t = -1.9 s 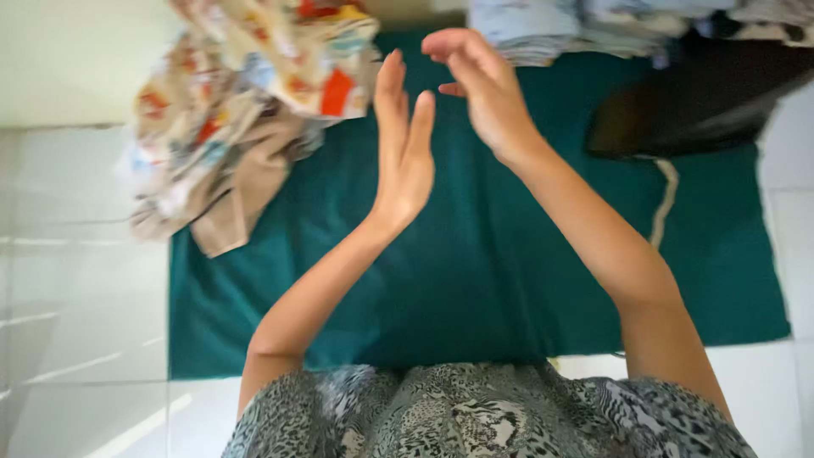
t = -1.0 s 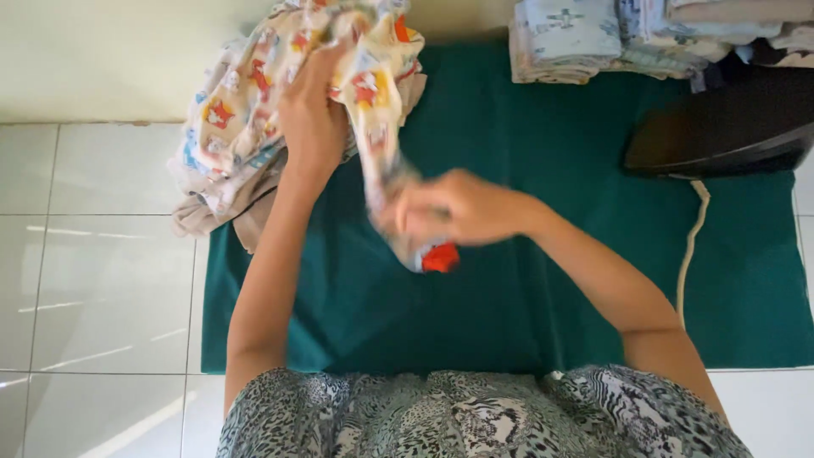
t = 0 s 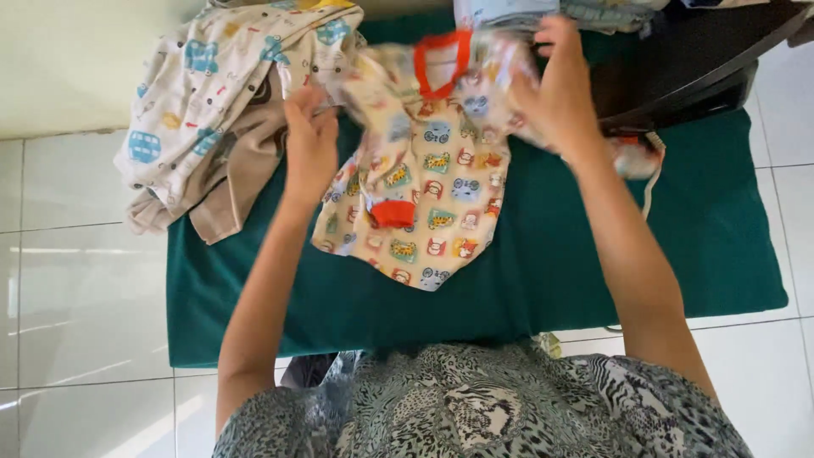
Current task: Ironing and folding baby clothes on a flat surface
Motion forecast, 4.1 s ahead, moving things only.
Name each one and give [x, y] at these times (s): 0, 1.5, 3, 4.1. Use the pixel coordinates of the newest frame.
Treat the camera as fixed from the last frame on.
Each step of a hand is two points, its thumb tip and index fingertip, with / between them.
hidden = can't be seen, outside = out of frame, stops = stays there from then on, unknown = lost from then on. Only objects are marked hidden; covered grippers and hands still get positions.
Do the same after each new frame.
cream animal-print baby shirt with orange trim: [426, 172] [440, 226] [446, 165] [449, 196]
left hand: [329, 112]/[317, 95] [203, 136]/[178, 116] [339, 186]/[317, 171] [316, 95]/[306, 64]
right hand: [516, 65]/[543, 28] [522, 160]/[516, 153] [559, 157]/[557, 152] [507, 52]/[517, 32]

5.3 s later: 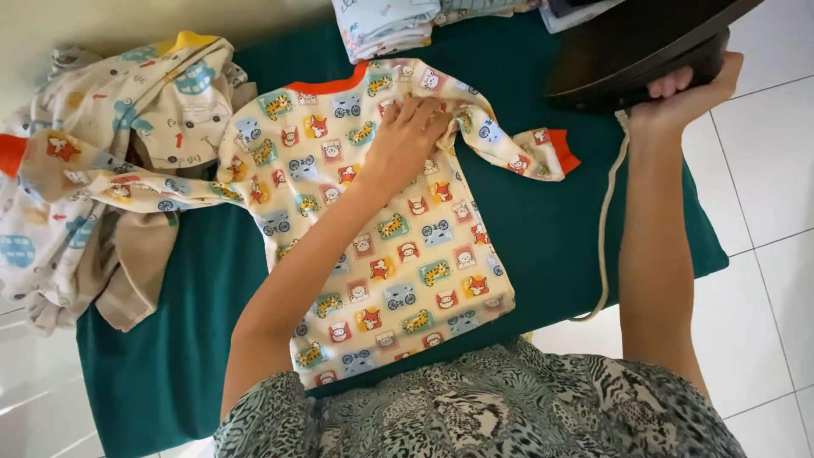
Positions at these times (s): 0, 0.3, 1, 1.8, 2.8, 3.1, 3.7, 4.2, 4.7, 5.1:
cream animal-print baby shirt with orange trim: [375, 223] [380, 224] [378, 225] [372, 204] [377, 234] [367, 235] [420, 215] [375, 155] [372, 156] [369, 160]
black electric iron: [646, 53] [613, 52] stops
left hand: [432, 139]/[449, 113] [407, 133]/[429, 96] [277, 164]/[279, 159] [240, 107]/[229, 98] [360, 154]/[371, 72] [355, 147]/[360, 122] [330, 223]/[311, 203] [239, 61]/[216, 65] [272, 201]/[238, 218] [277, 227]/[243, 215]
right hand: [727, 48]/[700, 84] [756, 86]/[760, 66] [425, 105]/[427, 92] [417, 66]/[417, 67] [411, 180]/[414, 149] [406, 231]/[415, 187] [452, 125]/[442, 103] [453, 49]/[461, 37] [483, 168]/[520, 193] [499, 164]/[517, 174]

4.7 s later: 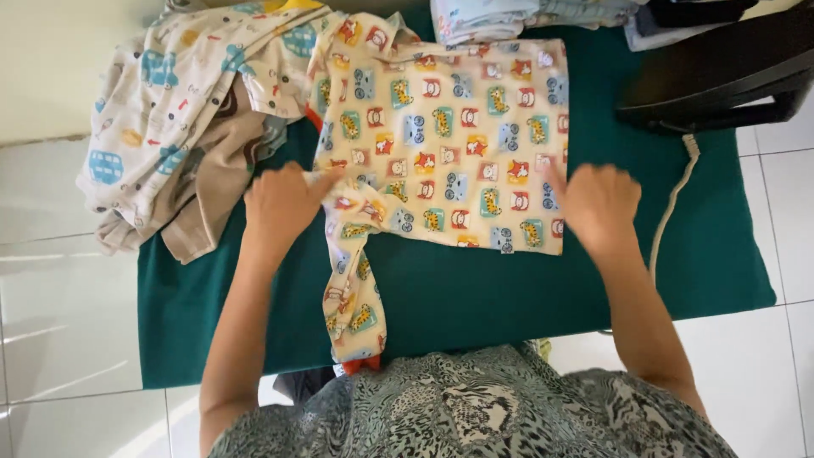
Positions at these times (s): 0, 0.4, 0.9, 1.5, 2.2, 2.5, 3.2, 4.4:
cream animal-print baby shirt with orange trim: [439, 146] [437, 150] [452, 175] [446, 157] [450, 149] [450, 149] [442, 144] [449, 157]
left hand: [334, 177]/[297, 188] [338, 203]/[305, 186] [324, 142]/[295, 128] [311, 88]/[319, 72] [416, 147]/[421, 115] [385, 139]/[374, 101] [379, 268]/[338, 255] [312, 210]/[280, 192]
right hand: [548, 175]/[581, 207] [571, 174]/[585, 187] [571, 133]/[571, 133] [594, 55]/[607, 43] [465, 161]/[449, 136] [491, 130]/[506, 81] [448, 193]/[447, 152] [523, 198]/[539, 152]

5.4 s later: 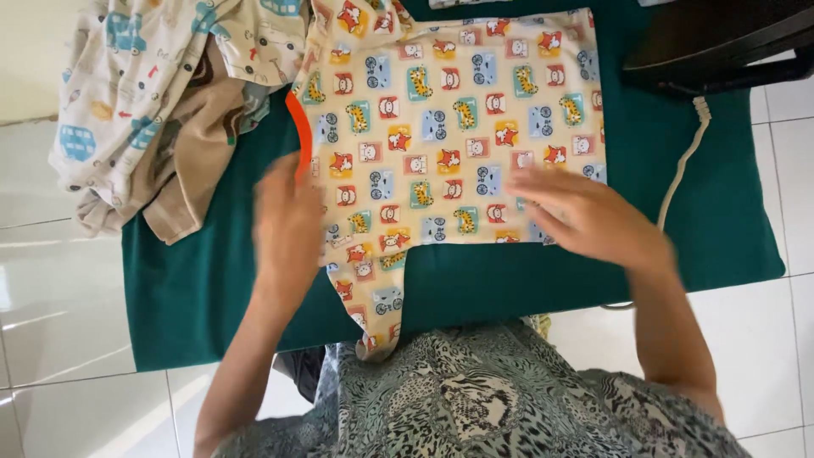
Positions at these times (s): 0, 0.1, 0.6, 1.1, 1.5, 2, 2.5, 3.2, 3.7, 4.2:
black electric iron: [722, 43] [722, 43] [722, 43] [722, 43] [722, 43] [722, 43] [722, 43] [722, 43] [561, 94] [390, 165]
left hand: [328, 203]/[314, 170] [352, 193]/[364, 166] [371, 92]/[357, 49] [342, 74]/[339, 70] [349, 11]/outside [376, 54]/[387, 25] [376, 120]/[358, 75] [325, 155]/[306, 117] [294, 174]/[266, 152] [332, 197]/[301, 176]
right hand: [526, 220]/[501, 190] [492, 208]/[462, 182] [438, 111]/[443, 54] [475, 244]/[455, 196] [539, 28]/[536, 0] [507, 63]/[505, 45] [512, 118]/[544, 63] [726, 92]/[778, 87] [589, 91]/[607, 77] [437, 143]/[443, 131]

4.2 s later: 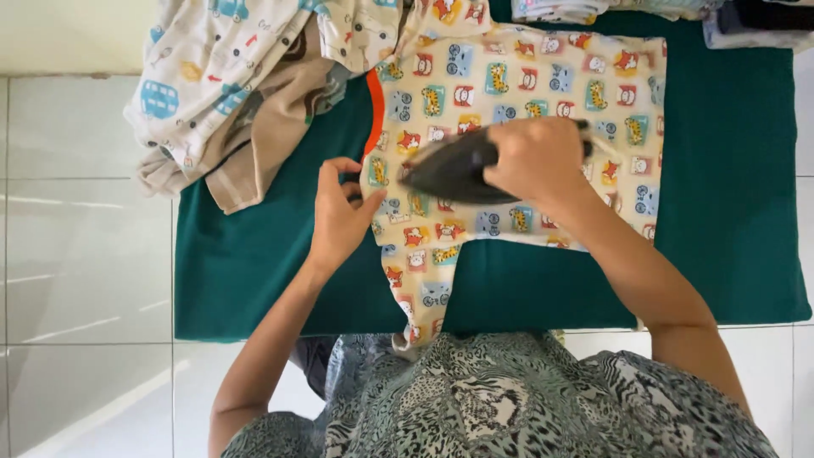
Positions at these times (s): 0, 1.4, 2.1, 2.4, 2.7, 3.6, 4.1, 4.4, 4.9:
black electric iron: [490, 163] [587, 215] [587, 192] [496, 152] [462, 133] [628, 145] [660, 155] [631, 201] [639, 207]
left hand: [383, 193]/[357, 169] [385, 206]/[390, 186] [426, 256]/[440, 234] [427, 258]/[441, 238] [427, 259]/[442, 239] [427, 258]/[442, 237] [428, 257]/[443, 237] [384, 187]/[385, 167] [363, 160]/[342, 143]
right hand: [494, 154]/[502, 143] [603, 220]/[613, 211] [603, 184]/[617, 172] [490, 147]/[520, 135] [451, 103]/[488, 96] [614, 110]/[659, 117] [667, 133]/[708, 150] [622, 227]/[665, 202] [615, 234]/[664, 210]

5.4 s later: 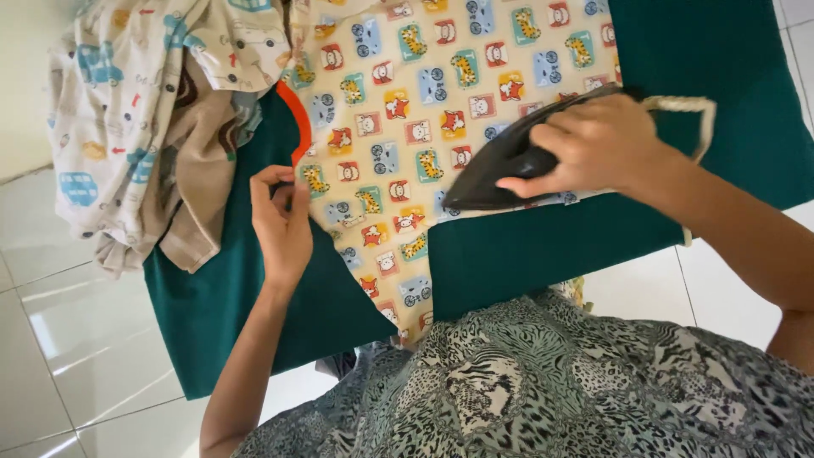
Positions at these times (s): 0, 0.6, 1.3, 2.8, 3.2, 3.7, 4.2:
black electric iron: [534, 155] [409, 169] [522, 88] [491, 156] [596, 39] outside outside
left hand: [301, 183]/[290, 176] [302, 181]/[293, 175] [299, 162]/[285, 149] [363, 168]/[330, 128] [385, 177]/[329, 125] [382, 179]/[329, 130] [355, 253]/[373, 225]
right hand: [507, 184]/[556, 144] [373, 195]/[407, 138] [504, 59]/[554, 28] [473, 161]/[504, 120] outside outside/[787, 0] outside

